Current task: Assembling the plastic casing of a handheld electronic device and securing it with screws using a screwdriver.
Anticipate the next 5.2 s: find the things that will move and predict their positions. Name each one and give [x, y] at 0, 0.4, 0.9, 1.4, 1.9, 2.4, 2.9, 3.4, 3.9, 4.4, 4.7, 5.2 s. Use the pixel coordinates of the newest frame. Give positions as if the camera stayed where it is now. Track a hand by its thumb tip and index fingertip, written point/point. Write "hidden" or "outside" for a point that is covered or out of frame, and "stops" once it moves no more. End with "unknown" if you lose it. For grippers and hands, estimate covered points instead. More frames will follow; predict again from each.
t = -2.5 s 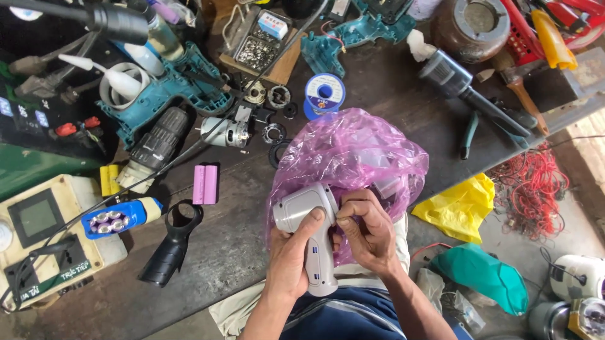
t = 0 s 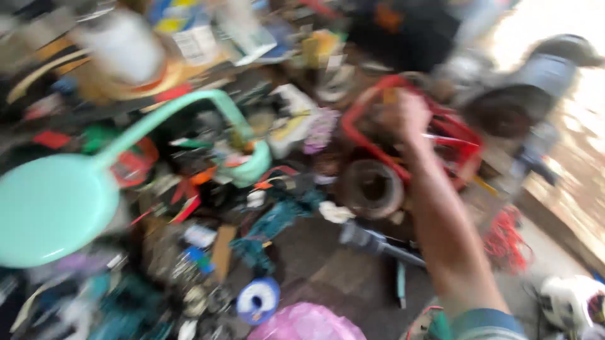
left hand: outside/[214, 320] outside outside outside stops
right hand: [375, 114]/[389, 115] [278, 247]/[286, 241] [339, 326]/[334, 305] outside outside outside outside outside outside outside outside outside

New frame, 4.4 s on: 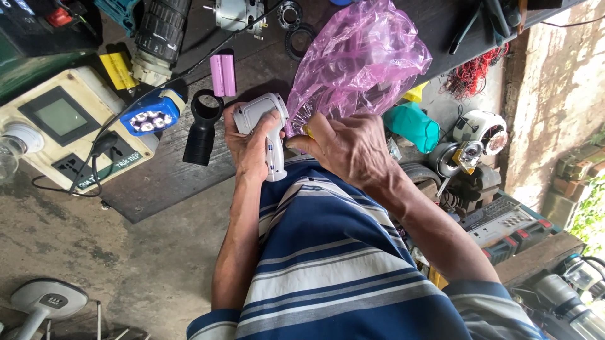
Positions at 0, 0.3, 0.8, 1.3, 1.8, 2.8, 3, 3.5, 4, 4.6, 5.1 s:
white handheld blower device: [267, 130] [267, 129] [267, 129] [267, 129] [269, 129] [266, 119] [268, 119] [280, 119] [284, 121] [283, 130] [268, 142]
left hand: [277, 112]/[250, 103] [277, 112]/[250, 103] [278, 112]/[250, 102] [278, 112]/[250, 103] [278, 113]/[252, 105] [279, 115]/[258, 104] [281, 119]/[260, 105] [301, 127]/[277, 108] [303, 128]/[279, 109] [292, 126]/[273, 113] [271, 145]/[253, 127]
right hand: [290, 143]/[318, 136] [298, 139]/[313, 135] [296, 140]/[309, 135] [295, 142]/[305, 129] [306, 139]/[309, 133] [308, 145]/[298, 137] [314, 151]/[309, 147] [332, 140]/[327, 135] [346, 141]/[338, 137] [356, 150]/[350, 145] [383, 156]/[372, 152]

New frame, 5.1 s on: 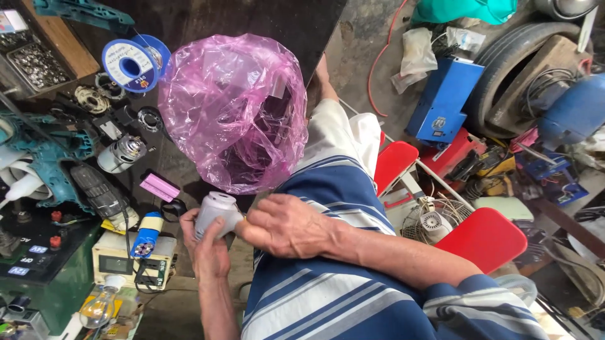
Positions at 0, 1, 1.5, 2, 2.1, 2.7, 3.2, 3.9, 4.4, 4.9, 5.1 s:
white handheld blower device: [218, 216] [169, 251] [165, 267] [173, 259] [175, 257] [184, 250] [197, 245] [202, 237] stops
yellow-handled screwdriver: hidden [266, 259] [263, 258] [271, 246] [278, 242] [243, 278] [229, 296] [233, 295] [223, 294] [234, 285] [230, 286]
left hand: [218, 220]/[200, 213] [200, 255]/[142, 267] [196, 259]/[146, 285] [200, 255]/[155, 276] [203, 253]/[159, 273] [203, 260]/[166, 260] [215, 258]/[178, 256] [219, 252]/[183, 248] [220, 250]/[185, 244] [206, 255]/[180, 246] [205, 258]/[181, 248]
right hand: [248, 233]/[244, 227] [279, 270]/[274, 258] [275, 269]/[269, 249] [279, 254]/[279, 241] [285, 238]/[293, 243] [261, 302]/[264, 281] [233, 325]/[239, 299] [236, 315]/[243, 298] [218, 322]/[234, 300] [241, 304]/[241, 294] [240, 304]/[235, 295]

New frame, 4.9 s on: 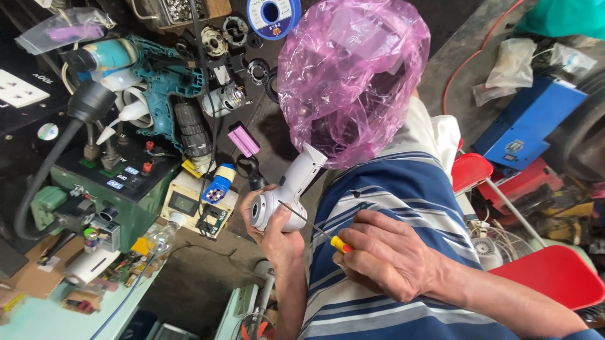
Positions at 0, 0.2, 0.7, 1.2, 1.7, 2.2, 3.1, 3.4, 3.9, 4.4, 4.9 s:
white handheld blower device: [285, 195] [283, 195] [279, 199] [351, 144] [356, 139] [344, 132] [330, 168] [322, 169] [323, 176] [323, 185] [323, 186]
yellow-handled screwdriver: [337, 243] [330, 243] [362, 227] hidden hidden hidden hidden [367, 147] [333, 218] [407, 213] [402, 206]
pink plastic bag: [352, 77] [352, 77] [352, 77] [342, 61] [341, 55] [340, 55] [343, 65] [345, 74] stops
left hand: [285, 213]/[262, 198] [285, 215]/[263, 200] [284, 210]/[258, 197] [353, 165]/[349, 119] [354, 158]/[360, 114] [346, 156]/[345, 115] [340, 180]/[319, 156] [339, 178]/[320, 157] [342, 187]/[313, 165] [334, 195]/[313, 173] [334, 202]/[313, 172]
right hand: [342, 263]/[343, 254] [337, 263]/[335, 253] [390, 236]/[363, 226] [369, 79]/[362, 59] [375, 100]/[359, 84] [375, 95]/[372, 86] [359, 85]/[364, 83] [344, 149]/[345, 142] [312, 209]/[313, 206] [323, 207]/[332, 214] [324, 209]/[334, 216]

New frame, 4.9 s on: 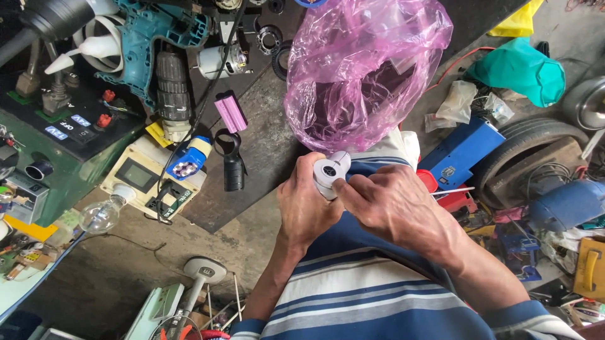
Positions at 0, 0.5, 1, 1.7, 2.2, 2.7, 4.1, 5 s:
white handheld blower device: [330, 172] [331, 173] [333, 175] [323, 172] [321, 171] [320, 171] [309, 170] [311, 175]
yellow-handled screwdriver: [430, 195] [427, 193] [428, 185] [391, 237] [364, 231] [356, 228] [324, 230] [332, 227]
left hand: [337, 190]/[324, 156] [339, 191]/[325, 157] [343, 196]/[328, 159] [330, 185]/[312, 160] [329, 182]/[308, 157] [330, 180]/[307, 156] [316, 184]/[296, 159] [315, 188]/[299, 161]
right hand: [347, 190]/[353, 199] [344, 188]/[352, 198] [345, 185]/[354, 199] [383, 239]/[410, 255] [349, 246]/[373, 256] [339, 242]/[350, 249] [319, 250]/[335, 242] [328, 237]/[343, 235]

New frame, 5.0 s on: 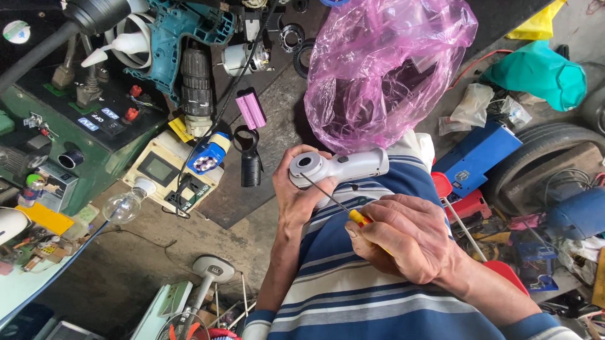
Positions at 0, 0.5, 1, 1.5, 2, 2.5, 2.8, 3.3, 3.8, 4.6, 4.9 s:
white handheld blower device: [331, 169] [329, 176] [310, 166] [311, 142] [297, 189] [285, 198] [265, 210] [255, 217] [250, 214] [236, 207] [235, 211]
yellow-handled screwdriver: [355, 216] [395, 205] [361, 168] [343, 149] [382, 169] [365, 182] [349, 194] [338, 196] [329, 233] [275, 262] [238, 286]
left hand: [334, 182]/[318, 156] [319, 170]/[323, 153] [307, 142]/[309, 152] [273, 136]/[302, 155] [301, 186]/[300, 170] [287, 213]/[281, 169] [268, 226]/[266, 177] [262, 225]/[243, 190] [245, 224]/[232, 199] [243, 215]/[216, 203] [246, 218]/[217, 206]
right hand: [351, 227]/[367, 225] [426, 193]/[421, 192] [339, 172]/[327, 152] [327, 169]/[323, 144] [327, 188]/[318, 175] [309, 205]/[304, 189] [292, 217]/[287, 200] [284, 216]/[276, 204] [343, 206]/[324, 199] [288, 275]/[280, 283] [252, 294]/[242, 311]

